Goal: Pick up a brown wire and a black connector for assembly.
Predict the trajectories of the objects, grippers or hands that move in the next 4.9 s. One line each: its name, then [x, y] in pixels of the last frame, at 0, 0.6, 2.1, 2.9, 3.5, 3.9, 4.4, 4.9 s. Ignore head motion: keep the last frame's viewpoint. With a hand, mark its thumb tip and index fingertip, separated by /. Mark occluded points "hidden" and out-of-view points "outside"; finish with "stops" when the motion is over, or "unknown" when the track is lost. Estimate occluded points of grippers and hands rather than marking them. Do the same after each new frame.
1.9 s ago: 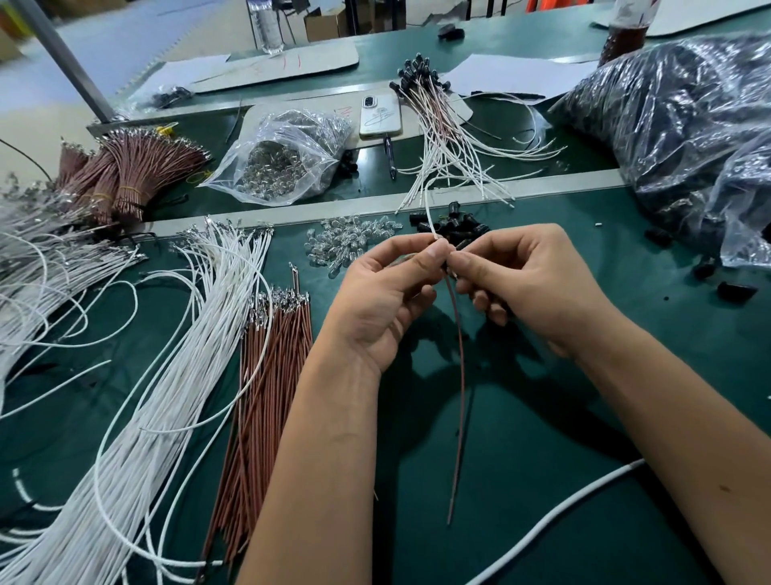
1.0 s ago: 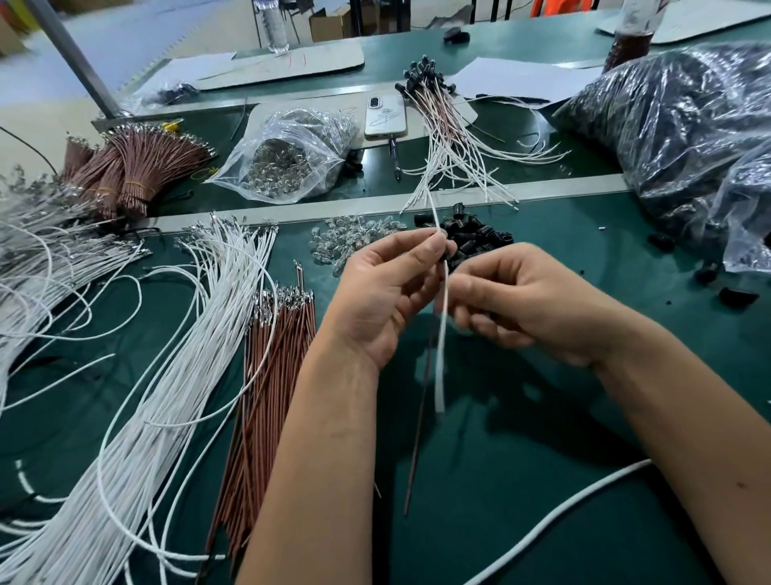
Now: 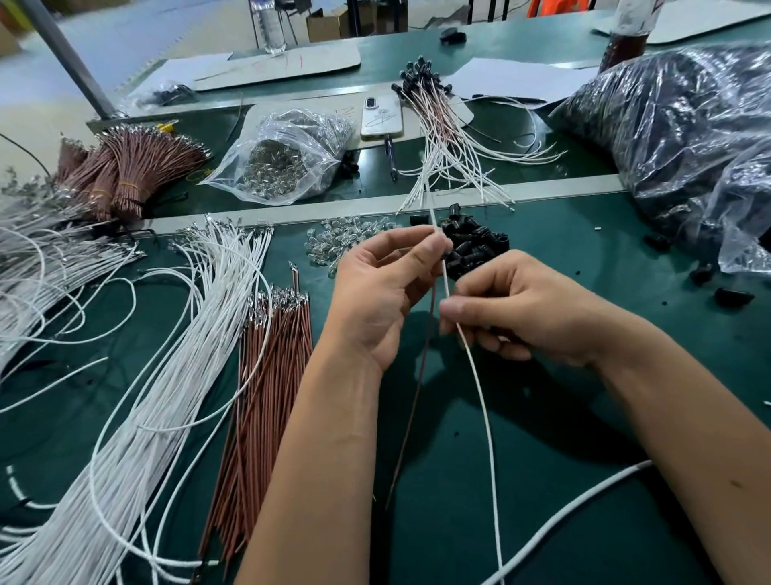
white wire: [473, 368] [479, 394] [506, 399] [499, 399] [481, 406] [483, 412] stops
brown wire: [419, 384] [430, 373] [445, 370] [438, 375] [423, 344] stops
black connector: [441, 247] [452, 231] [446, 231] [445, 227] [464, 226] [465, 231] [457, 238] [454, 237]
left hand: [445, 246]/[438, 239] [456, 247]/[445, 233] [436, 225]/[442, 230] [451, 248]/[445, 232] [467, 257]/[470, 222] [478, 267]/[467, 228] [472, 269]/[457, 234] [476, 265]/[455, 238]
right hand: [439, 308]/[446, 333] [446, 306]/[456, 325] [455, 258]/[459, 273] [454, 265]/[461, 282] [454, 246]/[460, 232] [473, 243]/[463, 238] [470, 244]/[455, 233] [463, 241]/[451, 241]

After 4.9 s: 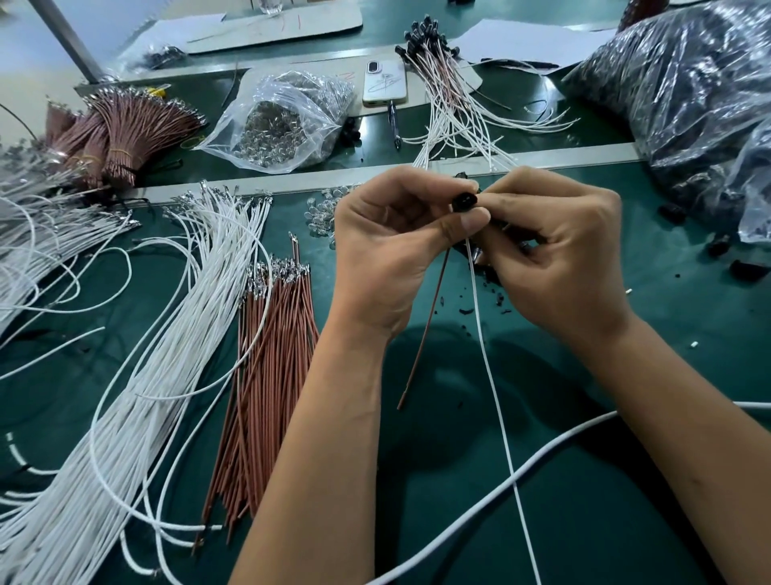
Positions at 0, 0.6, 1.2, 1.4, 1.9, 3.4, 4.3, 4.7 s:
white wire: [492, 384] [503, 375] [527, 379] [528, 376] [517, 375] [500, 375] stops
brown wire: [430, 314] [442, 326] [485, 342] [511, 345] [491, 326] [475, 330] [469, 319] [466, 320]
black connector: [464, 201] [463, 194] [453, 185] [456, 189] [464, 196] [471, 195] stops
left hand: [486, 231]/[465, 201] [477, 222]/[464, 198] [470, 201]/[453, 191] [475, 206]/[460, 196] [477, 221]/[463, 196] [482, 227]/[464, 202] [488, 228]/[470, 193] [488, 224]/[469, 197]
right hand: [473, 206]/[459, 207] [460, 221]/[457, 215] [456, 223]/[460, 236] [463, 216]/[464, 234] [463, 218]/[460, 217] [467, 214]/[479, 218] [472, 215]/[469, 216] [466, 211]/[470, 214]

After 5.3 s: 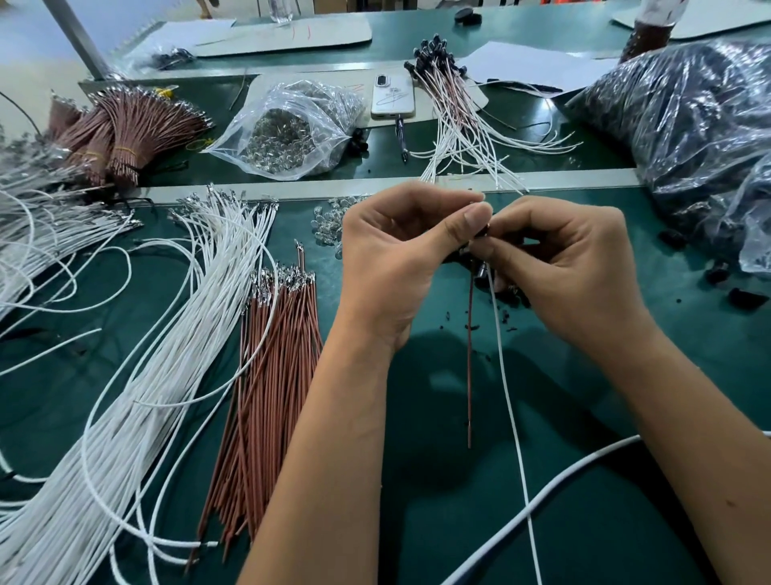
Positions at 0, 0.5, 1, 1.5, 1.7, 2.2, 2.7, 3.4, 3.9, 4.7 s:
white wire: [507, 396] [505, 393] [505, 393] [504, 394] [506, 396] [504, 396] [504, 393] [513, 398] [523, 402] [521, 400]
brown wire: [470, 344] [477, 335] [476, 345] [475, 345] [476, 345] [474, 341] [473, 339] [482, 353] [480, 364] [482, 363]
left hand: [479, 224]/[471, 212] [494, 242]/[485, 215] [475, 226]/[465, 207] [492, 234]/[477, 216] [490, 235]/[481, 213] [490, 241]/[481, 223] [489, 240]/[484, 205] [473, 229]/[466, 223] [462, 224]/[459, 225] [488, 255]/[474, 224]
right hand: [470, 243]/[477, 241] [487, 228]/[495, 223] [480, 238]/[499, 193] [470, 239]/[479, 222] [477, 237]/[489, 217] [477, 237]/[491, 215] [479, 239]/[486, 217] [470, 253]/[474, 238] [466, 256]/[465, 259] [473, 250]/[470, 257]

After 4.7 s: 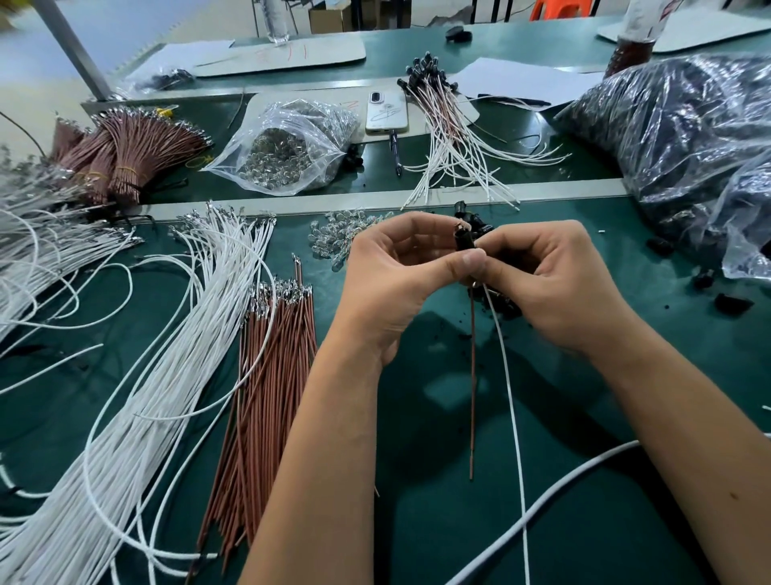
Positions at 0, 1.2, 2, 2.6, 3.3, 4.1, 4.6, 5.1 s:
white wire: [512, 408] [507, 413] [507, 414] [517, 413] [520, 416] [509, 411] [514, 416] [528, 415]
brown wire: [473, 372] [451, 349] [446, 347] [462, 348] [451, 349] [457, 341] [462, 350] [477, 365]
black connector: [464, 238] [476, 235] [476, 239] [472, 233] [465, 230] [477, 236] [470, 238] [451, 219]
left hand: [476, 267]/[462, 237] [485, 264]/[477, 224] [496, 264]/[484, 225] [498, 254]/[482, 232] [486, 253]/[470, 230] [500, 260]/[483, 220] [495, 258]/[479, 227] [478, 235]/[458, 221]
right hand: [462, 262]/[460, 268] [468, 249]/[472, 259] [475, 244]/[491, 262] [465, 244]/[463, 259] [477, 236]/[475, 264] [473, 244]/[463, 242] [468, 246]/[461, 256] [456, 258]/[462, 250]

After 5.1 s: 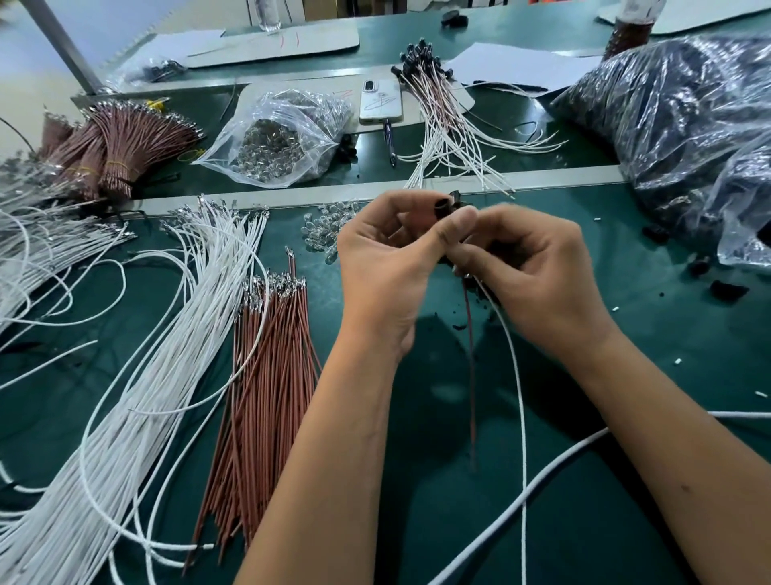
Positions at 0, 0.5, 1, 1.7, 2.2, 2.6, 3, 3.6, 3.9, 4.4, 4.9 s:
white wire: [522, 404] [507, 410] [505, 408] [506, 406] [533, 417] [536, 418] [535, 417] [511, 408] [491, 406] [494, 408] [512, 440]
brown wire: [471, 356] [507, 358] hidden hidden hidden hidden hidden [429, 281] [412, 314] [416, 339] [431, 375]
black connector: [443, 209] [451, 225] [452, 216] [447, 212] [461, 230] [474, 225] [467, 222] [353, 212] [284, 225] [332, 212] [449, 240]
left hand: [471, 224]/[450, 211] [447, 223]/[440, 226] [458, 235]/[451, 221] [457, 228]/[448, 214] [488, 247]/[473, 206] [490, 246]/[467, 201] [488, 246]/[469, 214] [374, 209]/[361, 224] [293, 212]/[294, 233] [343, 220]/[342, 219] [450, 253]/[454, 232]
right hand: [449, 248]/[456, 240] [443, 251]/[442, 259] [457, 243]/[460, 261] [454, 250]/[453, 263] [472, 233]/[463, 236] [487, 221]/[474, 221] [484, 225]/[475, 237] [422, 248]/[428, 250] [344, 251]/[361, 233] [369, 232]/[357, 221] [481, 231]/[484, 216]

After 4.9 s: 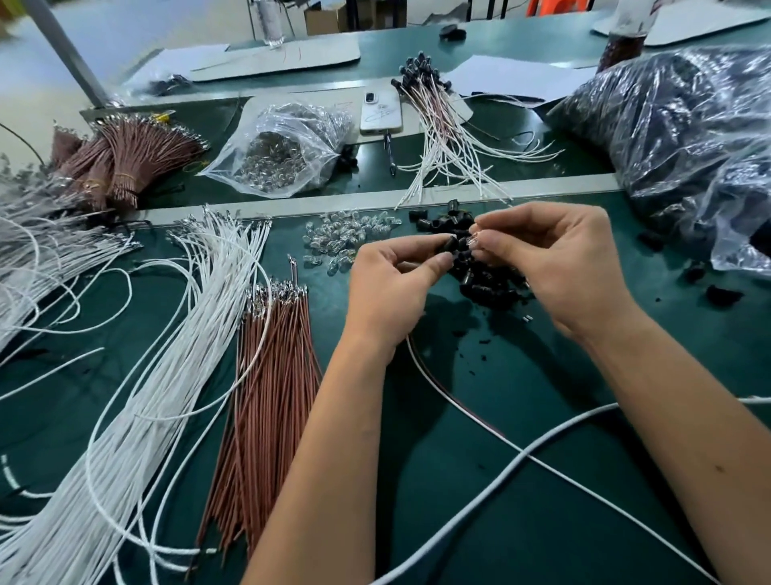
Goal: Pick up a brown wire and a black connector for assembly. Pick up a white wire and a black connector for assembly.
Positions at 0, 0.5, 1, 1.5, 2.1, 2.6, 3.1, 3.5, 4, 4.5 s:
white wire: [512, 445] [511, 444] [515, 447] [516, 447] [514, 449] [484, 445] [513, 301] [506, 106] [449, 133] hidden
brown wire: [431, 380] [430, 378] [429, 385] [430, 383] [433, 382] [439, 359] [495, 228] hidden hidden hidden
black connector: [448, 247] [457, 254] [466, 267] [471, 257] [472, 252] [466, 221] [460, 73] outside [430, 62] hidden
small clear bulb: [473, 242] [470, 249] [475, 257] [482, 249] [479, 243] [473, 213] hidden hidden hidden hidden
left hand: [449, 260]/[453, 239] [452, 265]/[454, 247] [459, 278]/[459, 264] [466, 272]/[462, 258] [469, 267]/[464, 252] [471, 243]/[455, 241] [484, 132]/[508, 136] [521, 145]/[537, 167] [466, 163]/[452, 174] [472, 249]/[448, 225]
right hand: [479, 239]/[481, 224] [470, 253]/[473, 242] [473, 268]/[485, 251] [486, 245]/[484, 247] [482, 240]/[485, 251] [477, 231]/[470, 228] [465, 103]/[456, 135] [461, 44]/[458, 65] [437, 84]/[444, 84] [459, 174]/[459, 177]

